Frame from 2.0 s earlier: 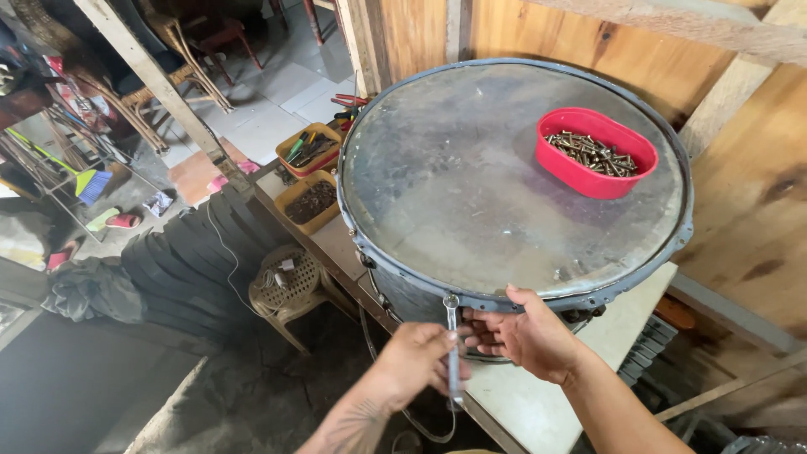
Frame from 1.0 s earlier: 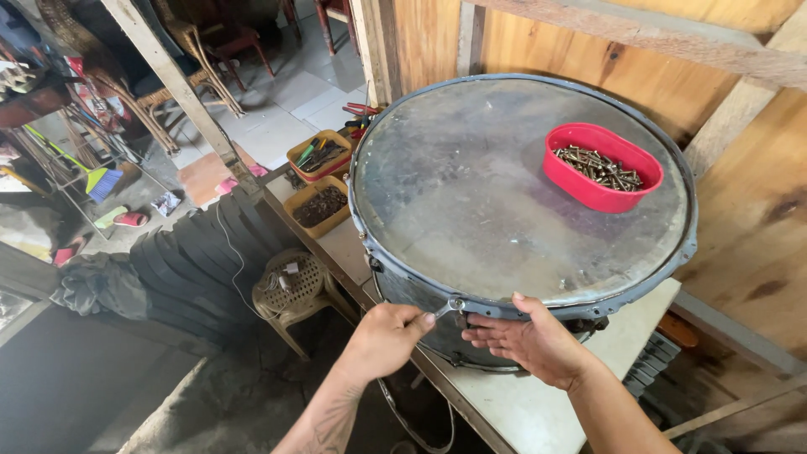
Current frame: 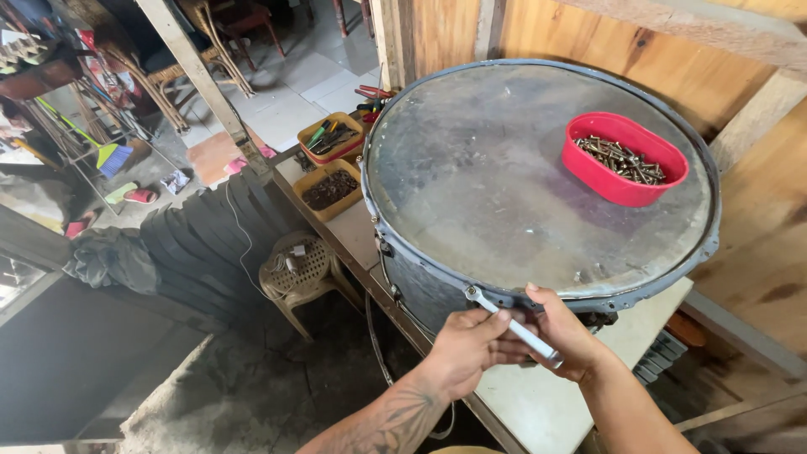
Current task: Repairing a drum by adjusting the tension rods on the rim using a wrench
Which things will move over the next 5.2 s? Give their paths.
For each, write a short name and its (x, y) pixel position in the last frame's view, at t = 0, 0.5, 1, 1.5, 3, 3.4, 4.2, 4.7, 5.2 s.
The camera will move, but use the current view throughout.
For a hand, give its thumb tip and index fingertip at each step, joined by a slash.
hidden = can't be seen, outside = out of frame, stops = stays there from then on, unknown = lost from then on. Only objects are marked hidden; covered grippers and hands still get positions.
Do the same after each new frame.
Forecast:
silver wrench: (514, 328) (449, 317) (429, 294) (429, 280) (439, 310) (433, 286) (494, 333) (434, 298) (440, 310)
left hand: (510, 313)/(522, 326) (454, 320)/(460, 324) (444, 291)/(431, 297) (445, 283)/(423, 279) (442, 308)/(444, 310) (445, 284)/(427, 290) (499, 342)/(504, 352) (441, 293)/(440, 294) (450, 302)/(448, 320)
right hand: (529, 285)/(502, 314) (527, 285)/(474, 307) stops

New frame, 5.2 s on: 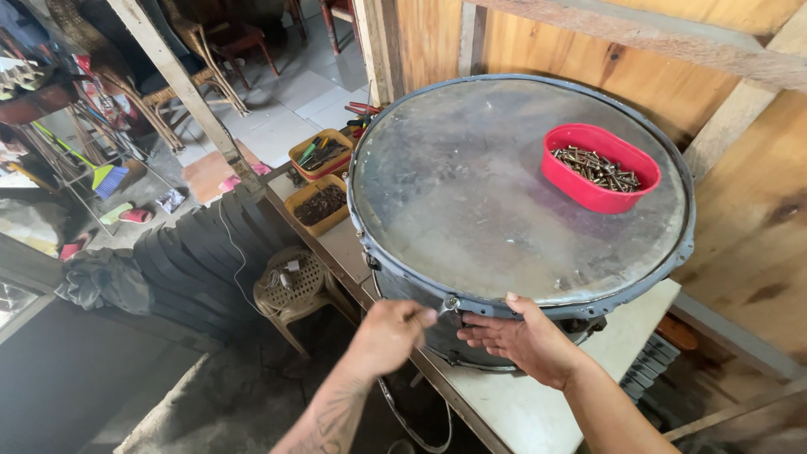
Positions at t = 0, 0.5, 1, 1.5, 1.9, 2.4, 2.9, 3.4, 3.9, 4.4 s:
silver wrench: (424, 322) (441, 325) (411, 293) (416, 301) (485, 350) (432, 321) (421, 308) (473, 327) (409, 299) (492, 342)
left hand: (433, 313)/(432, 332) (442, 326)/(448, 326) (434, 291)/(427, 301) (437, 299)/(413, 305) (477, 317)/(483, 328) (434, 318)/(439, 314) (438, 302)/(422, 330) (476, 334)/(480, 332) (431, 299)/(433, 305) (479, 315)/(490, 329)

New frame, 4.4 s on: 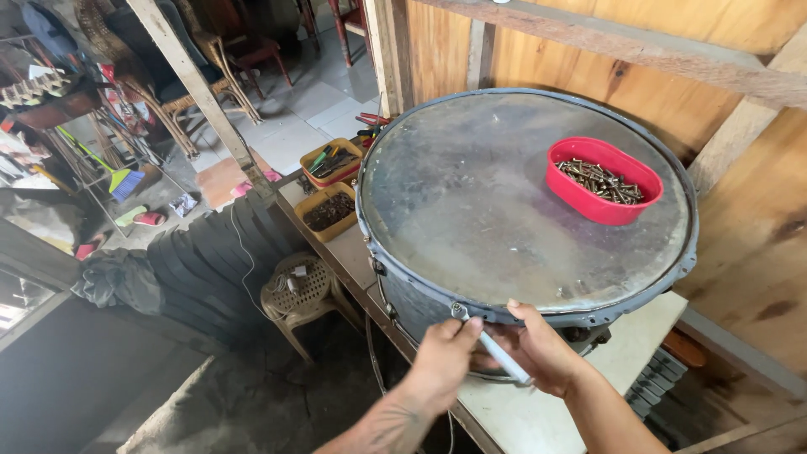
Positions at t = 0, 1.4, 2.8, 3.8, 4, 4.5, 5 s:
silver wrench: (494, 348) (487, 346) (462, 330) (479, 366) (467, 345) (399, 403) (357, 439)
left hand: (482, 321)/(493, 335) (502, 355)/(502, 371) (463, 333)/(473, 345) (473, 320)/(479, 339) (476, 343)/(476, 358) (383, 452)/(382, 453) (372, 427)/(363, 453)
right hand: (510, 302)/(476, 325) (511, 302)/(467, 326) (511, 304)/(463, 330) (509, 301)/(464, 322) (510, 301)/(461, 326) (468, 322)/(467, 345) (525, 292)/(465, 326)

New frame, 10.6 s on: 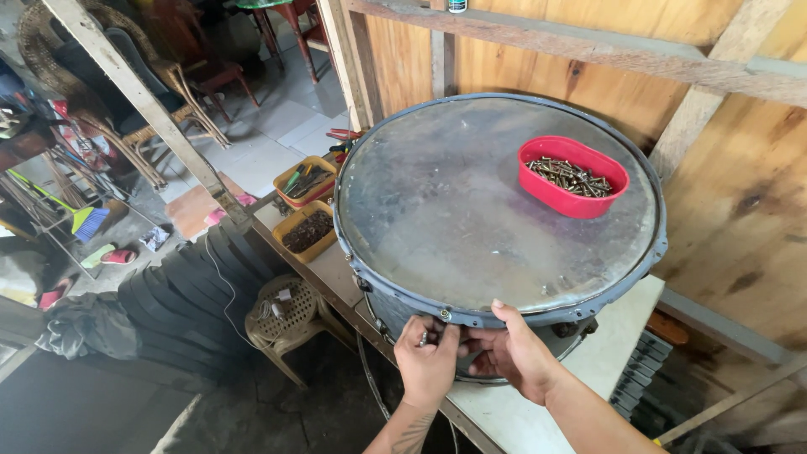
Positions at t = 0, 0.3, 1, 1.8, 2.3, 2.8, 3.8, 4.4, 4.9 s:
silver wrench: (426, 338) (427, 336) (427, 338) (427, 339) (426, 339) (427, 337) (429, 337) (407, 319) (409, 315)
metal tension rod: (445, 314) (446, 314) (444, 314) (445, 314) (445, 314) (444, 313) (445, 313) (450, 326) (452, 329)
left hand: (449, 327)/(445, 338) (447, 329)/(444, 334) (448, 329)/(445, 337) (446, 329)/(445, 338) (447, 328)/(443, 333) (448, 326)/(442, 331) (450, 328)/(442, 330) (452, 332)/(435, 307) (446, 328)/(438, 308)
right hand: (497, 302)/(451, 340) (497, 302)/(450, 339) (497, 303)/(449, 340) (497, 302)/(449, 339) (497, 303)/(449, 339) (483, 323)/(456, 339) (486, 329)/(462, 343) (475, 336)/(458, 339) (461, 332)/(457, 346)

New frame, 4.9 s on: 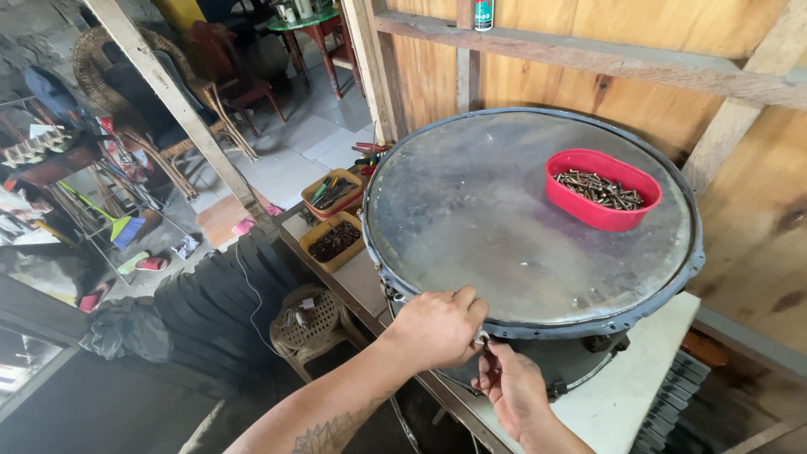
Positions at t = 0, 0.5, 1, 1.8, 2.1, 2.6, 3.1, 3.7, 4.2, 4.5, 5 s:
silver wrench: (439, 323) (439, 316) (438, 320) (438, 319) (439, 318) (437, 317) (438, 316) (437, 317) (442, 297) (437, 309) (436, 302)
metal tension rod: (482, 338) (479, 328) (478, 334) (480, 334) (483, 331) (478, 332) (478, 331) (477, 330) (473, 322) stops
small dark lug nut: hidden hidden hidden hidden hidden hidden hidden (503, 358) (548, 375) (526, 360) (488, 349)
left hand: (476, 337)/(468, 317) (482, 325)/(467, 314) (471, 337)/(470, 317) (472, 341)/(468, 317) (490, 332)/(469, 315) (488, 334)/(466, 314) (495, 335)/(470, 315) (482, 309)/(463, 306) (465, 293)/(441, 303) (459, 300)/(442, 315) (454, 290)/(440, 303)
right hand: (489, 343)/(485, 356) (486, 340)/(488, 356) (486, 343)/(488, 351) (483, 344)/(491, 361) (484, 342)/(494, 362) (485, 343)/(491, 363) (485, 347)/(493, 366) (505, 355)/(508, 377) (551, 376)/(550, 369) (518, 355)/(511, 352) (489, 350)/(486, 342)

